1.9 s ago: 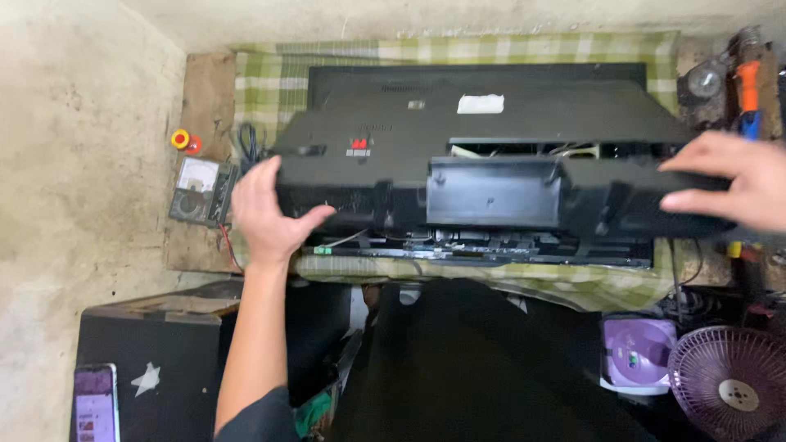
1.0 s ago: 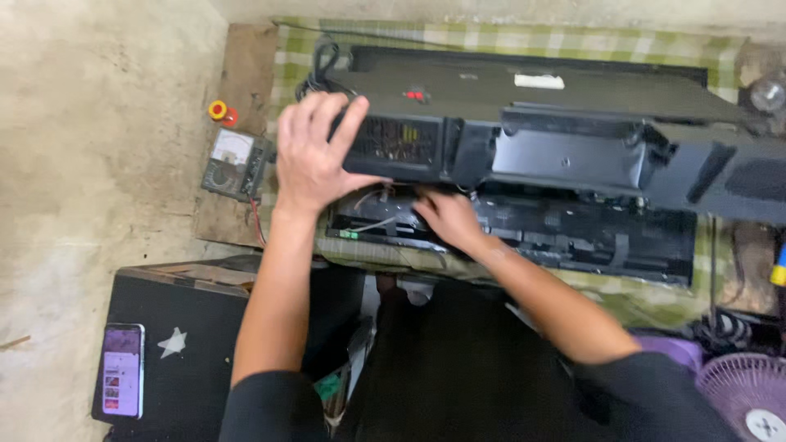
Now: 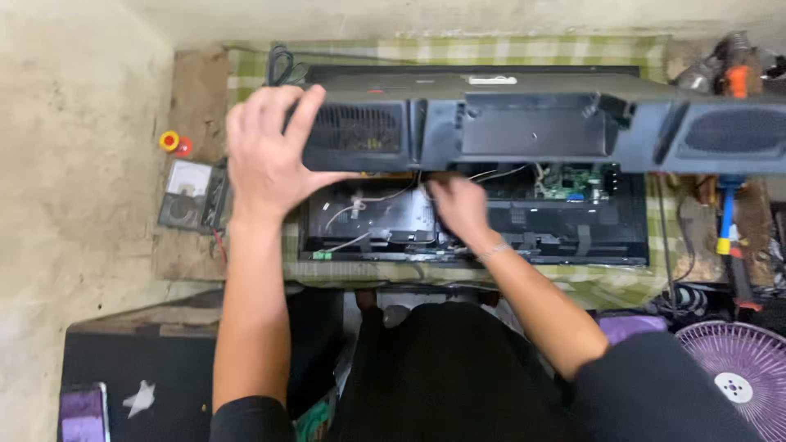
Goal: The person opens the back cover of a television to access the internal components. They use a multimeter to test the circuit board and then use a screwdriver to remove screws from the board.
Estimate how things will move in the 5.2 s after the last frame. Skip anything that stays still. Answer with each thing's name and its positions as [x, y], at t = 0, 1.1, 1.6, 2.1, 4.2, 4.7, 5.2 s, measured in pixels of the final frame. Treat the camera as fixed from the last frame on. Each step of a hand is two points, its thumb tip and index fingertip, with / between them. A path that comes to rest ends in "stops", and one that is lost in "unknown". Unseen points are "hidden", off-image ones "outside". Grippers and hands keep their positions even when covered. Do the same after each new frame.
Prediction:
black television back cover: [504, 120] [466, 8] outside outside [483, 130] stops
gray analog multimeter: [193, 196] [193, 196] [193, 196] [193, 196] [193, 196] [197, 197] [175, 221]
left hand: [360, 164]/[319, 94] outside unknown
right hand: [431, 188]/[430, 180] [541, 175]/[544, 184] [525, 183]/[544, 174] [538, 181]/[547, 178] [417, 304]/[409, 295] unknown

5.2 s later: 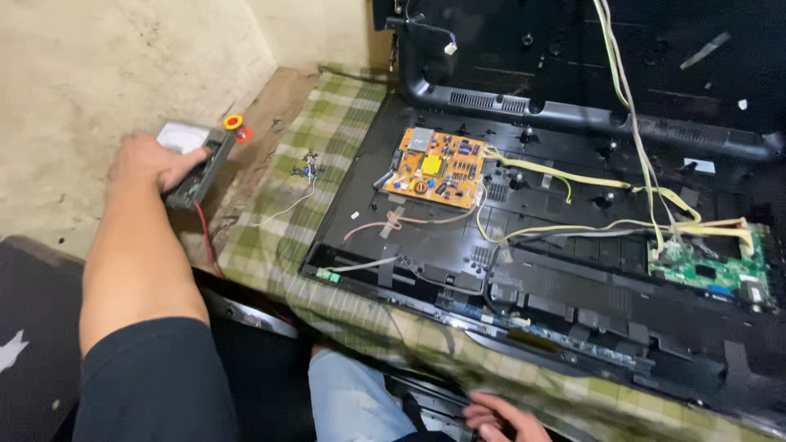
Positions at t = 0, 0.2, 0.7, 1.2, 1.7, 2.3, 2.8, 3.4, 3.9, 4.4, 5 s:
gray analog multimeter: [193, 162] [223, 152] [477, 225] [564, 187] [570, 199] [570, 199] [570, 199] [570, 199] [560, 197] [582, 197] [569, 193]
red test probe with lead: hidden hidden outside outside outside outside outside [342, 372] [365, 379] [355, 389] [429, 286]
black test probe with lead: hidden hidden hidden hidden outside outside outside [671, 303] [612, 241] [604, 241] [578, 191]
left hand: [210, 150]/[141, 141] [248, 142]/[200, 142] [507, 229]/[443, 169] [601, 180]/[528, 136] outside outside outside [337, 385]/[347, 328] [374, 378]/[378, 351] [364, 388]/[369, 358] [441, 283]/[445, 261]
right hand: [481, 426]/[473, 397] [428, 421]/[412, 378] outside outside outside outside outside/[596, 439] [664, 315]/[666, 287] [611, 236]/[608, 223] [600, 236]/[601, 222] [567, 211]/[558, 191]

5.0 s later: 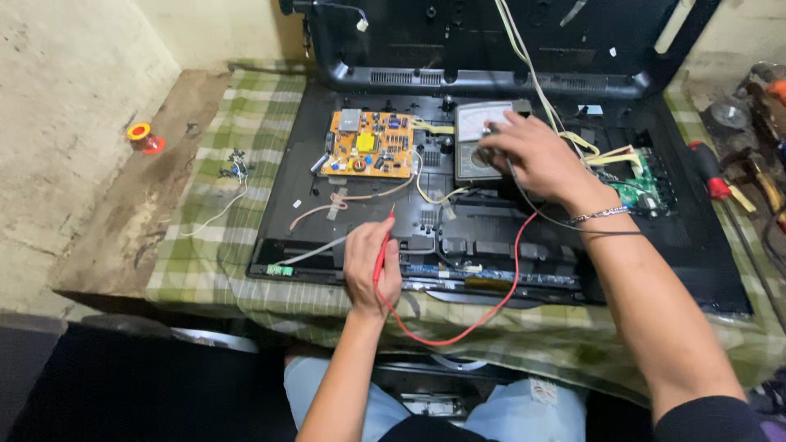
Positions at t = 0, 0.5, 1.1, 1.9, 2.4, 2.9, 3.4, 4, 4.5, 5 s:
red test probe with lead: [383, 248] [381, 246] [378, 248] [378, 249] [381, 249] [380, 250] [373, 294] [391, 313] stops
black test probe with lead: [499, 140] [496, 145] [494, 144] [487, 145] [509, 157] [506, 148] [477, 267] [462, 284] [454, 283] [455, 282]
left hand: [394, 242]/[394, 222] [389, 240]/[394, 222] [386, 242]/[390, 223] [388, 241]/[393, 226] [388, 240]/[395, 227] [390, 239]/[394, 227] [386, 283]/[382, 271] [406, 302]/[404, 291] stops
right hand: [493, 160]/[482, 143] [488, 163]/[480, 155] [487, 162]/[484, 153] [479, 153]/[481, 150] [492, 155]/[497, 151] [488, 148]/[487, 133] [460, 271]/[454, 257] [441, 282]/[435, 276] [432, 282]/[425, 278] [433, 282]/[426, 277]

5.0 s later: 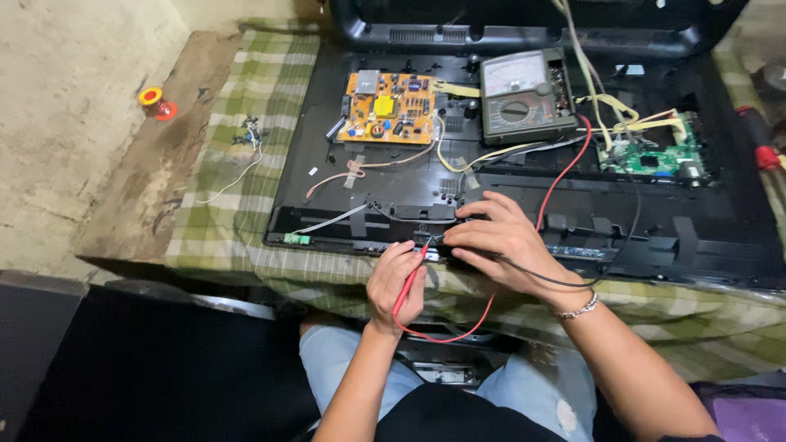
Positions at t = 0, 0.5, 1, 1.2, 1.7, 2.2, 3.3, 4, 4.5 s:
gray analog multimeter: [527, 96] [527, 96] [527, 96] [524, 99] [528, 108] [529, 109] [520, 116] stops
black test probe with lead: [476, 249] [526, 174] [575, 99] [503, 119] [529, 96] [513, 107] [525, 132] [522, 139] [610, 112]
right hand: [454, 249]/[446, 244] [563, 272]/[569, 266] [538, 119]/[534, 116] [506, 115]/[522, 115] [522, 123]/[509, 101] [513, 117]/[529, 124] [522, 138]/[512, 133] [528, 138]/[524, 139] [595, 110]/[594, 126]

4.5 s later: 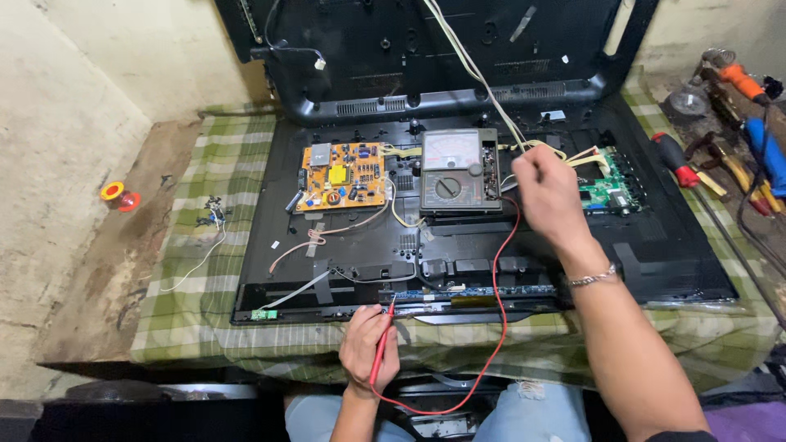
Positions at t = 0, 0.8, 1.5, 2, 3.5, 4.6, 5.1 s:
red test probe with lead: [382, 344] [381, 344] [377, 344] [379, 344] [325, 181] [332, 188] [337, 185]
black test probe with lead: [528, 166] [526, 205] [428, 300] [430, 301] [397, 148] [387, 161] [383, 164]
left hand: [391, 329]/[387, 320] [393, 327]/[388, 316] [391, 326]/[385, 317] [392, 324]/[388, 315] [340, 178]/[337, 170] [347, 185]/[346, 182] [350, 183]/[350, 178]
right hand: [516, 165]/[518, 179] [502, 188]/[483, 204] [408, 302]/[408, 303] [411, 305]/[413, 307] [377, 158]/[375, 152] [374, 168]/[370, 164] [373, 171]/[369, 169]

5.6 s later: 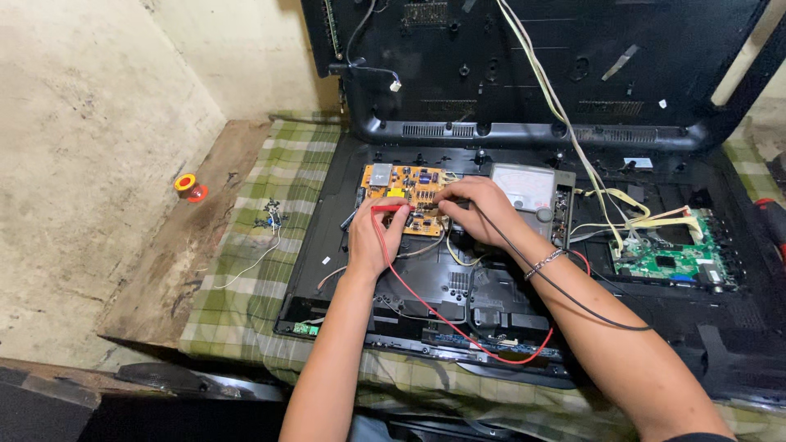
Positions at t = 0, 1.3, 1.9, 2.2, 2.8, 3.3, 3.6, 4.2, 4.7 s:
red test probe with lead: [388, 209] [391, 209] [393, 211] [384, 209] [393, 207] [395, 207] [395, 208] [386, 191] [338, 184]
left hand: [405, 209]/[406, 203] [408, 210]/[410, 204] [407, 209]/[411, 203] [403, 208]/[405, 204] [405, 209]/[407, 201] [407, 210]/[409, 200] [407, 210]/[409, 200] [399, 192]/[401, 184] [352, 178]/[355, 168]

